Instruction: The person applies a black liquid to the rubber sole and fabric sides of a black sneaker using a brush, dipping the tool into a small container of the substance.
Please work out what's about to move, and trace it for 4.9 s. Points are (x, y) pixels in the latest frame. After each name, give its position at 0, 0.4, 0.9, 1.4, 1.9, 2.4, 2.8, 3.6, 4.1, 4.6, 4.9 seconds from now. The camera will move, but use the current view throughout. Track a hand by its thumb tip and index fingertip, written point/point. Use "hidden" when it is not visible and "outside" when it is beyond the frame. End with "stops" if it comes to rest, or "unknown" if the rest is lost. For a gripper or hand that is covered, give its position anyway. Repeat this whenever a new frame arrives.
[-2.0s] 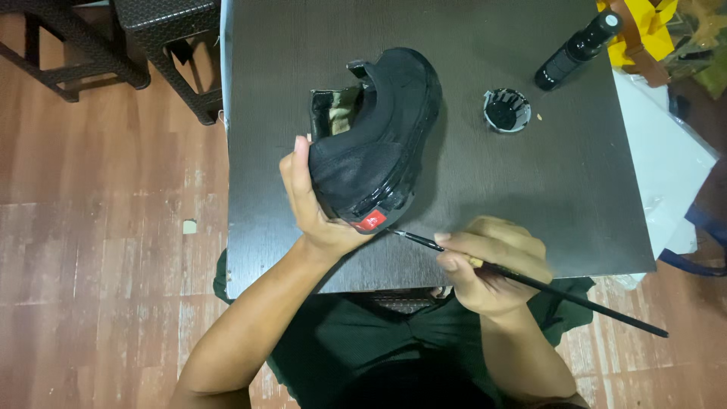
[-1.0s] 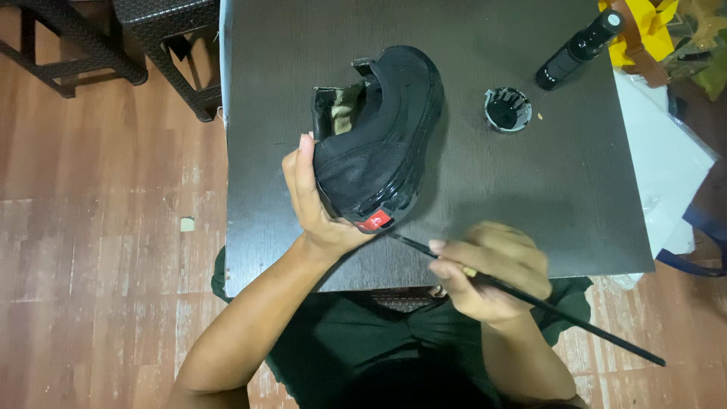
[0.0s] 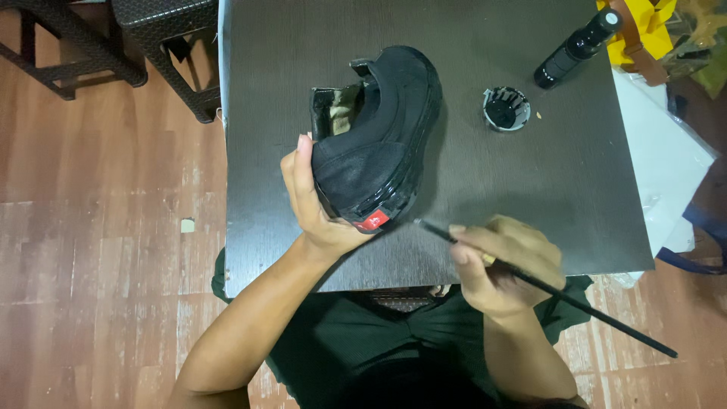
black sneaker with red heel label: (376, 141) (377, 141) (376, 141) (378, 139) (380, 139) (384, 143) (344, 169) (336, 170) stops
long black paintbrush: (545, 287) (542, 270) (544, 251) (541, 212) (535, 187) (572, 202) (593, 168) (516, 204) (521, 204) (518, 195) (523, 213)
left hand: (395, 197)/(299, 138) (395, 196)/(303, 139) (395, 193)/(301, 139) (392, 190)/(301, 139) (385, 184)/(297, 139) (389, 205)/(313, 133) (355, 201)/(289, 134) (351, 210)/(282, 142) (347, 207)/(282, 144) stops
right hand: (456, 246)/(455, 238) (453, 233)/(458, 223) (463, 223)/(469, 220) (461, 183)/(457, 195) (466, 160)/(459, 172) (496, 179)/(486, 181) (525, 201)/(506, 167) (404, 244)/(401, 220) (408, 236)/(398, 225) (398, 221)/(399, 201) (405, 249)/(402, 234)

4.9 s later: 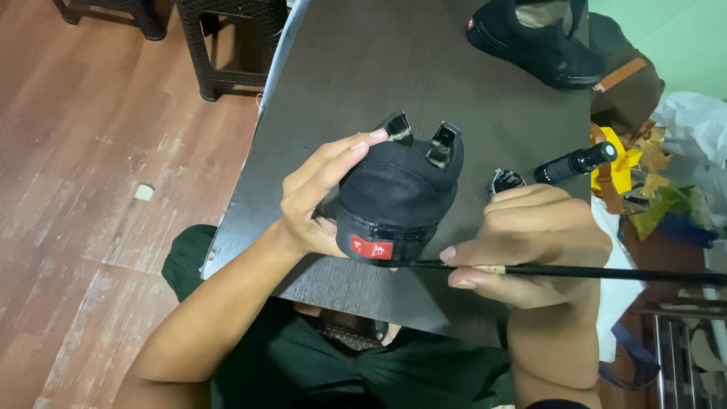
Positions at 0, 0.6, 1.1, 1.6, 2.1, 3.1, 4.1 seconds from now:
black sneaker with red heel label: (399, 190) (399, 190) (399, 190) (400, 191) (402, 190) (419, 218) (415, 214)
long black paintbrush: (574, 272) (577, 266) (578, 267) (581, 264) (598, 255) (572, 295) (582, 303)
left hand: (391, 219)/(362, 148) (389, 223)/(362, 148) (390, 224)/(364, 148) (389, 227)/(362, 148) (398, 237)/(364, 149) (392, 274)/(406, 204) (380, 264)/(399, 200)
right hand: (451, 275)/(450, 261) (455, 270)/(452, 259) (451, 271)/(452, 255) (452, 267)/(453, 253) (494, 234)/(494, 226) (472, 300)/(467, 279) (485, 294)/(497, 281)

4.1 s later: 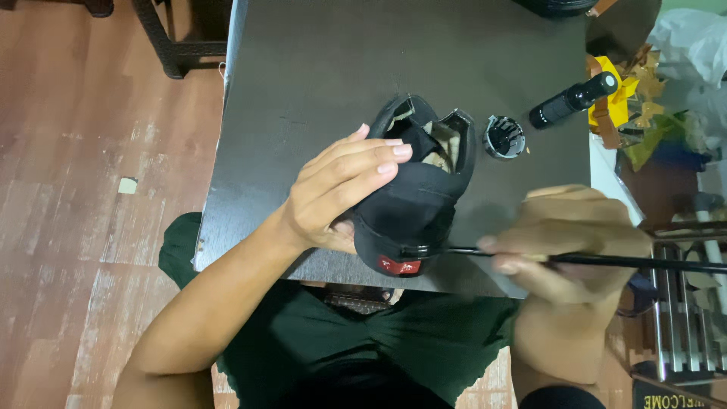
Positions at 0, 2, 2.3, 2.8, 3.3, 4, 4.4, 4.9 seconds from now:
black sneaker with red heel label: (409, 185) (383, 183) (351, 199) (376, 173) (424, 151) (411, 106) stops
long black paintbrush: (596, 260) hidden hidden hidden (607, 131) (575, 132) (656, 160) (588, 192)
left hand: (377, 243)/(390, 171) (388, 187)/(411, 184) (368, 294)/(402, 199) (365, 277)/(406, 198) (430, 211)/(433, 175) (428, 161)/(420, 115) (426, 158)/(418, 106) (430, 164)/(424, 116)

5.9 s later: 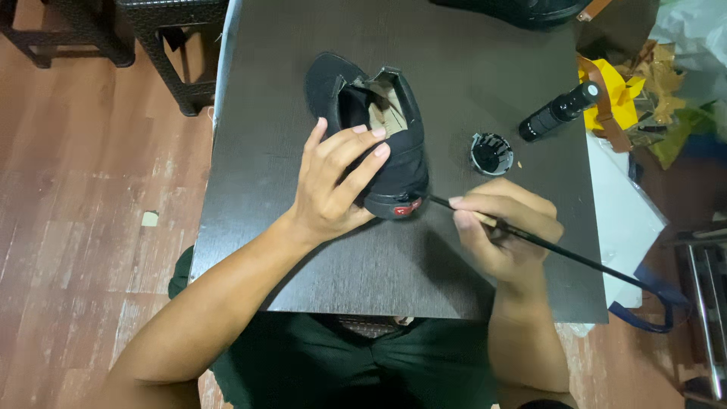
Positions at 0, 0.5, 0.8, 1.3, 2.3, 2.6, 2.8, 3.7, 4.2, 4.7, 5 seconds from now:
black sneaker with red heel label: (373, 136) (373, 138) (373, 137) (373, 137) (375, 135) (375, 135) (374, 136) (380, 136) (394, 134) (410, 152) (411, 146)
long black paintbrush: (540, 242) (522, 248) (532, 247) (527, 250) (546, 227) (545, 227) (549, 213) (549, 211) (609, 170) (564, 151) (553, 149)
left hand: (402, 183)/(391, 148) (403, 190)/(391, 151) (403, 188)/(392, 151) (405, 191)/(392, 150) (405, 185)/(391, 148) (404, 186)/(391, 149) (403, 188)/(386, 148) (402, 189)/(350, 138) (410, 179)/(393, 140) (422, 226)/(459, 192) (469, 205)/(454, 181)
right hand: (453, 210)/(447, 208) (435, 214)/(429, 214) (449, 216)/(440, 213) (445, 213)/(439, 220) (465, 193)/(457, 194) (457, 195)/(449, 192) (470, 183)/(463, 185) (474, 190)/(465, 192) (548, 144)/(540, 141) (537, 157)/(527, 152) (528, 157)/(520, 152)

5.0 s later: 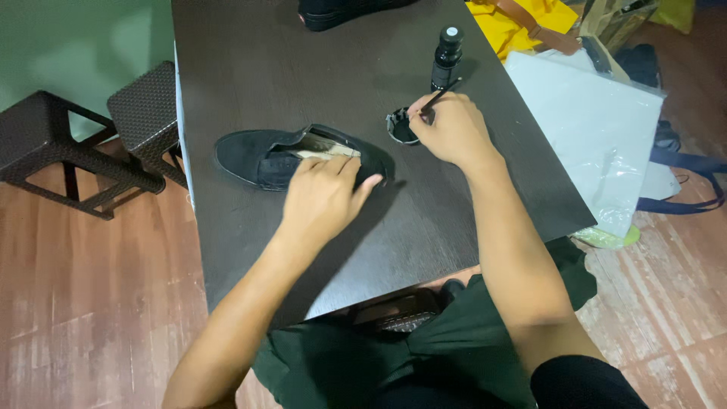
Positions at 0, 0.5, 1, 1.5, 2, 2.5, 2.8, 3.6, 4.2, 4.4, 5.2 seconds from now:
black sneaker with red heel label: (302, 158) (290, 143) (241, 152) stops
long black paintbrush: (434, 100) (435, 101) (427, 179) (382, 202) (379, 200) (377, 197) (377, 188) (377, 187) (376, 183) (380, 187) (381, 181)
left hand: (374, 180)/(357, 167) (293, 126)/(292, 158) (216, 145)/(237, 153) (223, 154)/(234, 172) stops
right hand: (416, 117)/(412, 115) (420, 115)/(416, 118) (378, 173)/(372, 174) (341, 198)/(339, 202) (335, 197)/(332, 198) (333, 193)/(331, 194) (333, 182)/(330, 179) (332, 183)/(330, 180) (332, 176)/(329, 174) (334, 187)/(330, 186) (333, 178)/(332, 174)

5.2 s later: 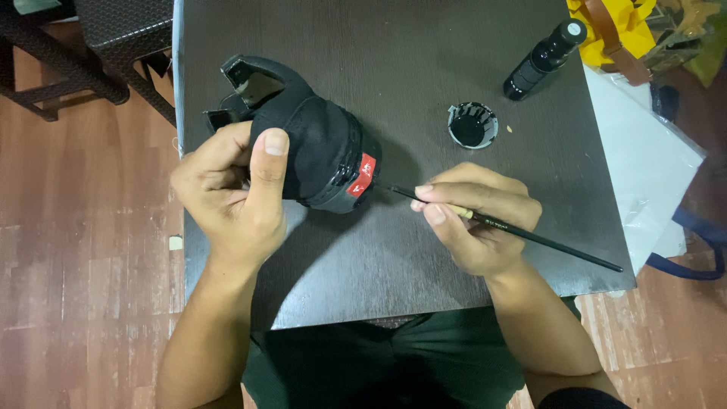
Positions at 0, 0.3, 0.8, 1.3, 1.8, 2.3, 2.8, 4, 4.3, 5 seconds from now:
black sneaker with red heel label: (299, 136) (300, 136) (300, 132) (300, 134) (299, 133) (297, 131) (305, 134) (301, 132) (275, 119) (249, 108)
long black paintbrush: (498, 225) (506, 217) (472, 270) (455, 269) (439, 270) (442, 270) (449, 267) (445, 269) (480, 264) (415, 245)
left hand: (276, 134)/(281, 151) (277, 133)/(285, 152) (281, 134)/(286, 160) (282, 133)/(286, 163) (280, 134)/(283, 167) (281, 134)/(286, 161) (302, 140)/(308, 156) (293, 136)/(299, 159) (237, 139)/(251, 154) (217, 152)/(238, 154)
right hand: (427, 201)/(420, 191) (432, 191)/(423, 183) (420, 241)/(415, 231) (398, 228)/(390, 225) (384, 231)/(379, 226) (391, 229)/(384, 225) (402, 226)/(394, 219) (401, 229)/(390, 221) (430, 227)/(427, 213) (368, 189)/(363, 176)

